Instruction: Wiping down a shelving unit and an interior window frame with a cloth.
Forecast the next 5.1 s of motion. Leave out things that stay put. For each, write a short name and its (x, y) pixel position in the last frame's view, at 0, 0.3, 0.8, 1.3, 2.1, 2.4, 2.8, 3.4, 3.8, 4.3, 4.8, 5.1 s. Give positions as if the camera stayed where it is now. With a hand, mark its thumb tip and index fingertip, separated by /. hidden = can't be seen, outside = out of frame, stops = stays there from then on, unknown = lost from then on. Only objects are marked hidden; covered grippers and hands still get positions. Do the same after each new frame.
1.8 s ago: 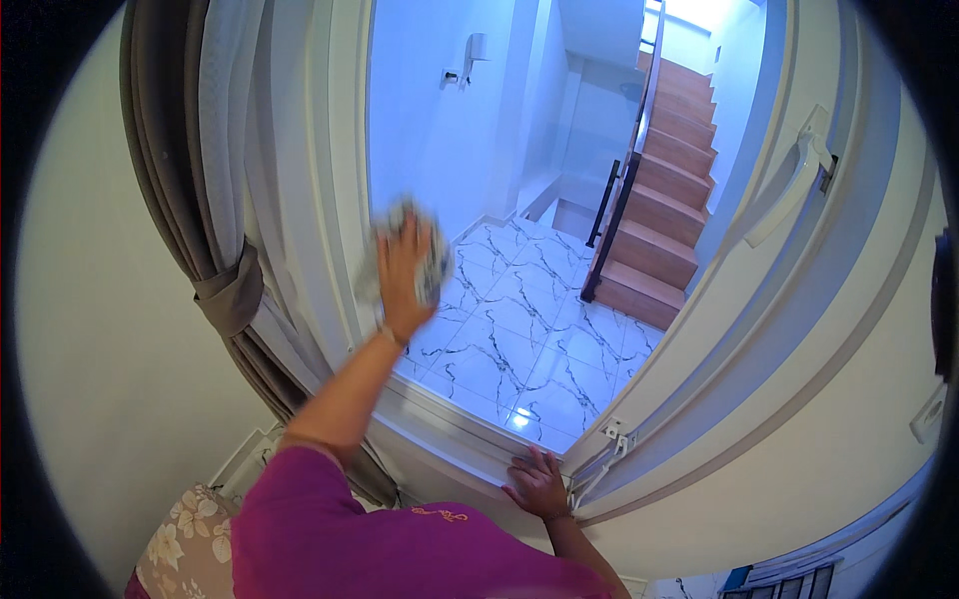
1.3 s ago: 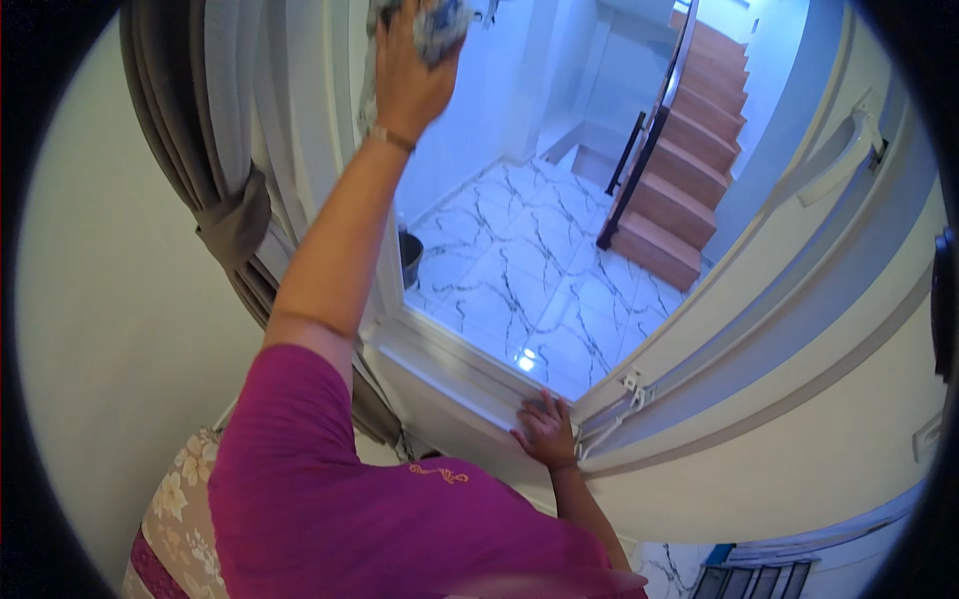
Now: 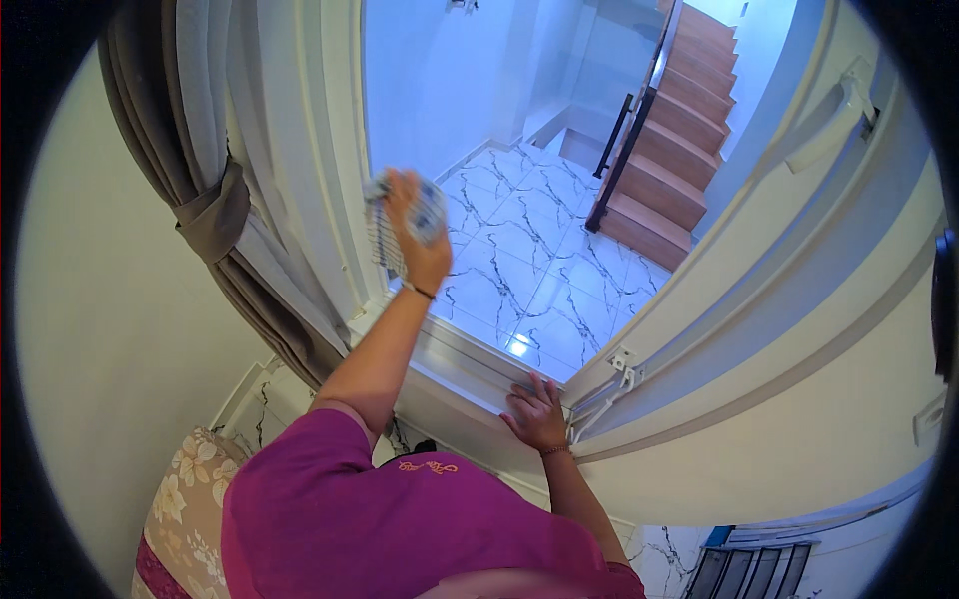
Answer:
checkered cloth: (402, 222) (486, 191) (519, 380) (481, 164) hidden outside hidden (826, 21) (726, 194) (688, 229) (557, 374) (451, 370)
left hand: (444, 215)/(415, 176) (538, 221)/(559, 181) (494, 377)/(534, 350) (435, 360)/(450, 328) (436, 367)/(452, 337) (436, 368)/(452, 337) (438, 368)/(455, 337) (435, 366)/(451, 334) (434, 364)/(451, 333) (433, 364)/(450, 332) (431, 362)/(446, 328) (425, 357)/(441, 325)
right hand: (504, 414)/(513, 402) (505, 413)/(514, 395) (529, 376)/(556, 360) (477, 195)/(415, 164) unknown

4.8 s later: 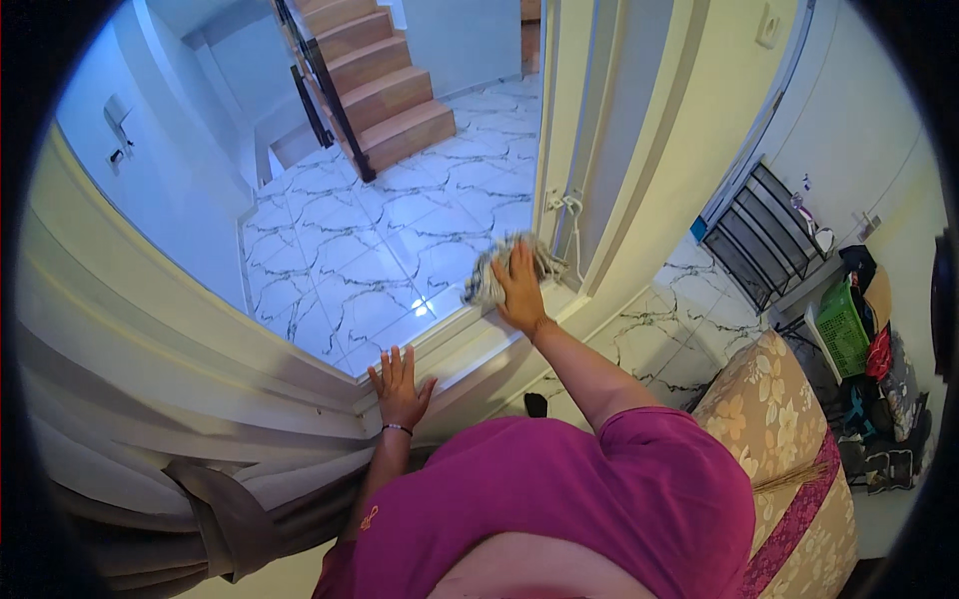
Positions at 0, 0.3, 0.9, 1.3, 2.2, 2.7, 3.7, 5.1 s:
checkered cloth: (511, 270) (451, 363) (461, 357) (515, 317) (512, 320) (484, 339) (499, 330) hidden
right hand: (490, 297)/(484, 260) (462, 387)/(435, 368) (468, 382)/(445, 362) (505, 349)/(497, 322) (507, 352)/(492, 325) (486, 368)/(466, 340) (515, 310)/(509, 326) (517, 363)/(490, 343)

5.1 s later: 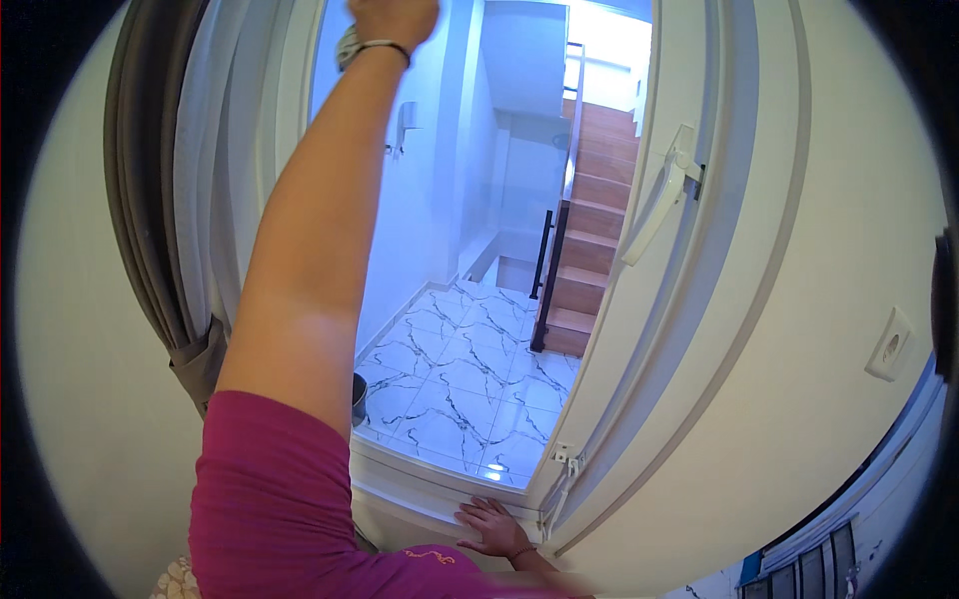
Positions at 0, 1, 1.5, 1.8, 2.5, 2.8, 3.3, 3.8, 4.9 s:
checkered cloth: (351, 42) (519, 31) (331, 43) (521, 55) (488, 160) (299, 124) (375, 404) (394, 375) (369, 480)
left hand: outside (636, 8)/outside outside (590, 60)/(593, 20) (483, 170)/(524, 127) (385, 60)/(361, 29) (400, 413)/(392, 381) (421, 397)/(425, 367) (389, 503)/(395, 479)

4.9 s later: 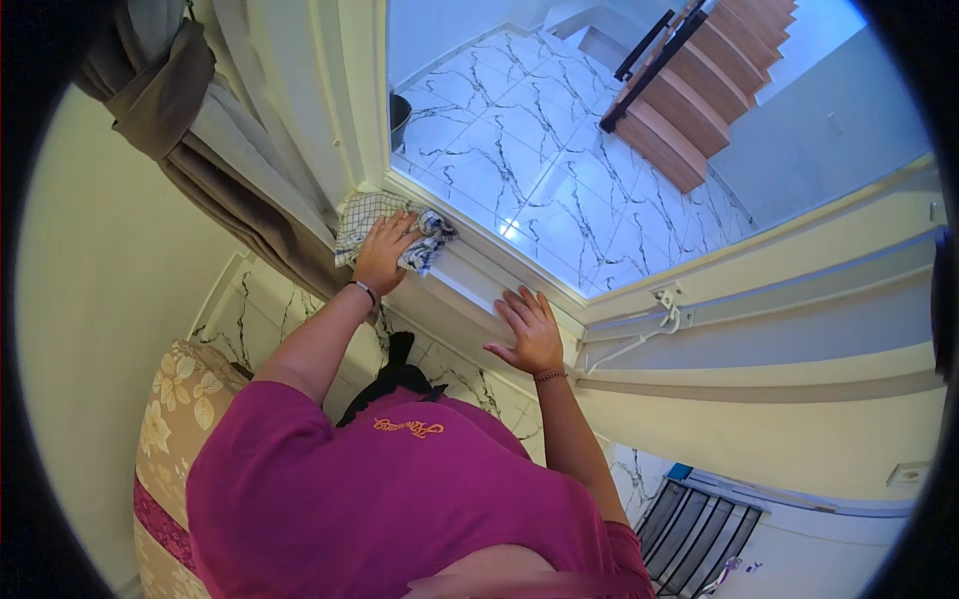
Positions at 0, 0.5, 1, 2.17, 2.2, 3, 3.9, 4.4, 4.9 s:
checkered cloth: (390, 234) (496, 291) (699, 231) hidden hidden (771, 117) (488, 286) (473, 284) (464, 278)
left hand: (409, 266)/(423, 237) (502, 326)/(521, 292) (437, 252)/(454, 205) (427, 261)/(445, 221) (427, 261)/(445, 220) (428, 261)/(447, 220) (418, 256)/(431, 210) unknown
right hand: (487, 346)/(501, 304) (485, 344)/(514, 298) (596, 221)/(668, 187) unknown

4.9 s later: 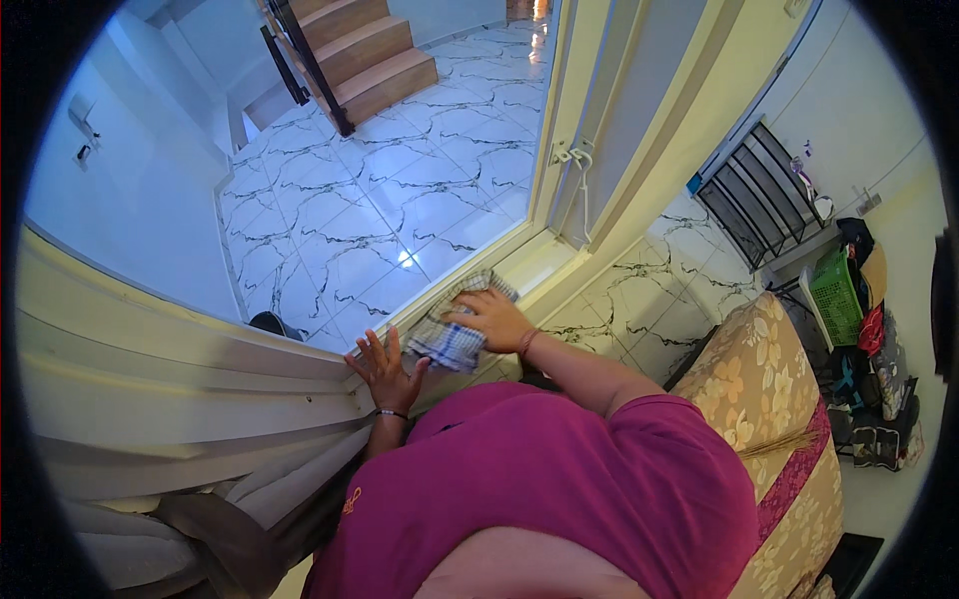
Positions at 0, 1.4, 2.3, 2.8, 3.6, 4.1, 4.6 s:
checkered cloth: (460, 322) (523, 266) (476, 322) (461, 339) (524, 272) (455, 342) (357, 114)
right hand: (474, 330)/(457, 312) (527, 290)/(517, 262) (492, 335)/(474, 315) (487, 343)/(461, 323) (551, 285)/(528, 261) (479, 330)/(452, 324) (415, 116)/(364, 104)

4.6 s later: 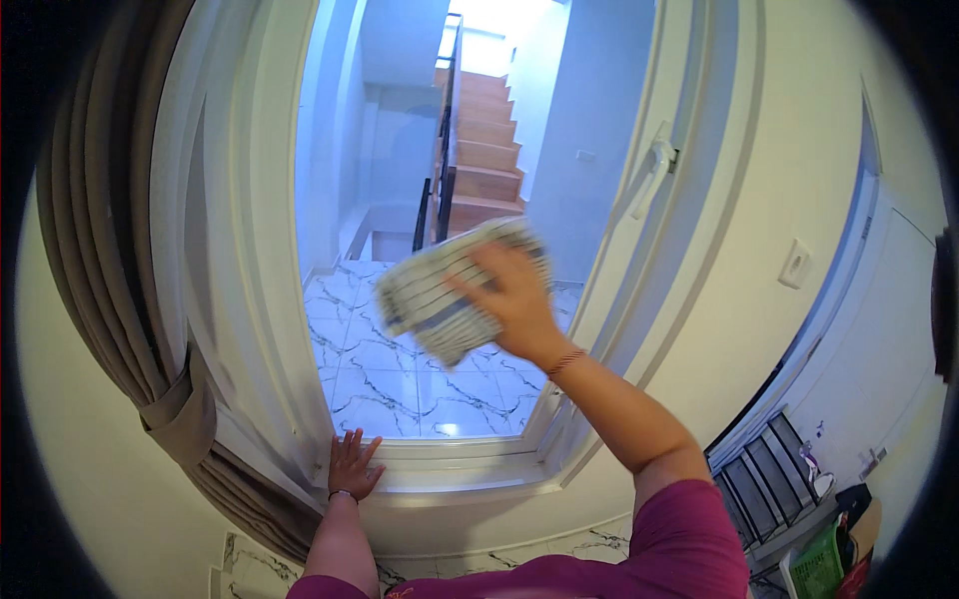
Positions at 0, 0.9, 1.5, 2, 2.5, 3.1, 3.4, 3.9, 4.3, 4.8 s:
checkered cloth: (457, 289) (467, 163) (468, 121) (442, 201) (420, 249) (432, 294) (622, 70) (413, 231) (360, 265) (394, 24)
right hand: (486, 311)/(464, 285) (487, 166)/(449, 156) (491, 136)/(458, 115) (469, 178)/(417, 178) (432, 232)/(385, 238) (440, 296)/(402, 292) (575, 73)/(583, 37) (441, 241)/(400, 230) (368, 247)/(328, 258) (404, 64)/(394, 48)

